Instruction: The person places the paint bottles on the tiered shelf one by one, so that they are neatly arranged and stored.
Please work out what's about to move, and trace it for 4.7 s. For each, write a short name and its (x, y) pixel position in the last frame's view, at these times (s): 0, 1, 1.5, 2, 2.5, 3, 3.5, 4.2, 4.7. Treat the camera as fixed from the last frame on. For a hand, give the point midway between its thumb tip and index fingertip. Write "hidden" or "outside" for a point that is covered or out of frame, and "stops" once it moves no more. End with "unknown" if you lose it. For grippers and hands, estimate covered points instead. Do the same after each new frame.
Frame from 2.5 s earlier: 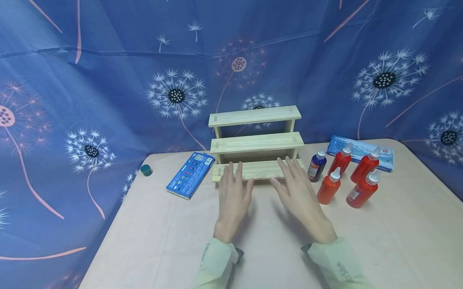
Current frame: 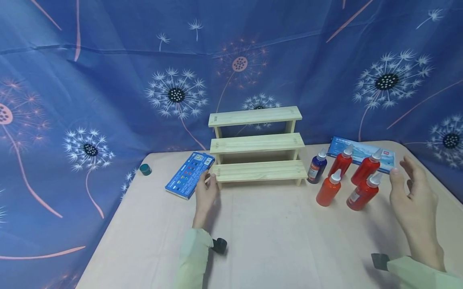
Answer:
red paint bottle: (363, 193) (363, 193) (363, 193) (363, 193) (361, 193) (362, 190) (359, 191) (333, 194) (311, 193)
right hand: (412, 164) (407, 179) (387, 188) (374, 187) (369, 188) (376, 183) (375, 181) (349, 182) (327, 180)

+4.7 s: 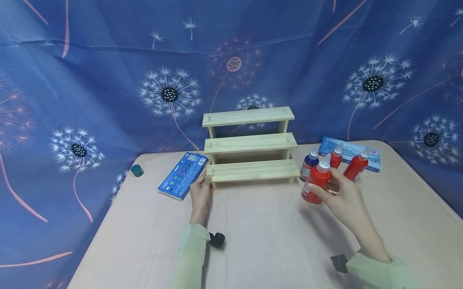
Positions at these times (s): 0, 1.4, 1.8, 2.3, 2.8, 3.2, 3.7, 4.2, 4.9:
red paint bottle: (317, 182) (283, 154) (280, 144) (277, 135) (272, 129) stops
right hand: (320, 177) (286, 148) (283, 138) (280, 127) (275, 123) (274, 122) (278, 121) (294, 122) (326, 140)

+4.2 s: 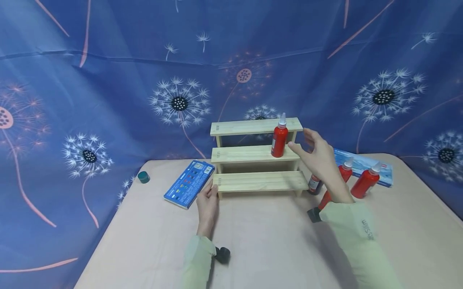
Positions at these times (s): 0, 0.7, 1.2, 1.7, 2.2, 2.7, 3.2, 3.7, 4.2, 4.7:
orange-red paint bottle: (326, 201) (326, 201) (326, 201) (326, 201) (330, 201) (329, 201) (326, 198) (306, 188) (285, 176) (268, 160)
right hand: (303, 135) (336, 153) (348, 171) (344, 188) (339, 196) (332, 198) (329, 194) (308, 184) (287, 170) (270, 158)

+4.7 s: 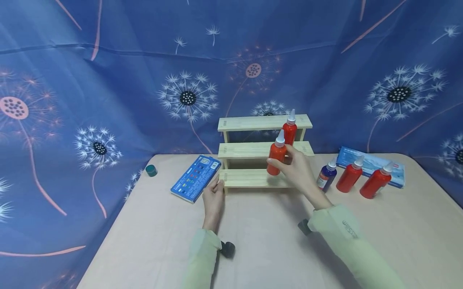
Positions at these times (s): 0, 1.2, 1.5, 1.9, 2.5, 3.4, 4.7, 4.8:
orange-red paint bottle: (276, 157) (256, 138) stops
right hand: (277, 154) (256, 134) (257, 134) (256, 135) (264, 142) (283, 165) (352, 188) (360, 188)

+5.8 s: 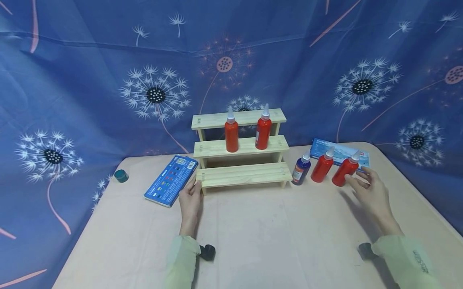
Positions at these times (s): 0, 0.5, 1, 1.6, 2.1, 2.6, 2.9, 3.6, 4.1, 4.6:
red paint bottle: (345, 170) (345, 171) (345, 174) (336, 175) (315, 174) (291, 170) (282, 166) (272, 162) stops
right hand: (362, 171) (353, 164) (352, 167) (341, 170) (318, 171) (293, 167) (284, 162) (274, 158) (273, 157) (284, 153)

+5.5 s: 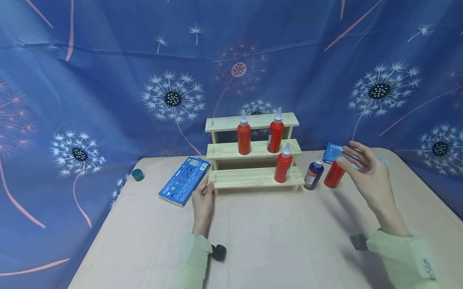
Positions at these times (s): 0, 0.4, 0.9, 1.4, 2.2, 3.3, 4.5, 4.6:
red paint bottle: (335, 173) (335, 173) (335, 173) (334, 172) (335, 176) (291, 190) (249, 171) (248, 169)
right hand: (351, 150) (365, 155) (358, 164) (344, 165) (345, 169) (301, 182) (258, 166) (257, 164)

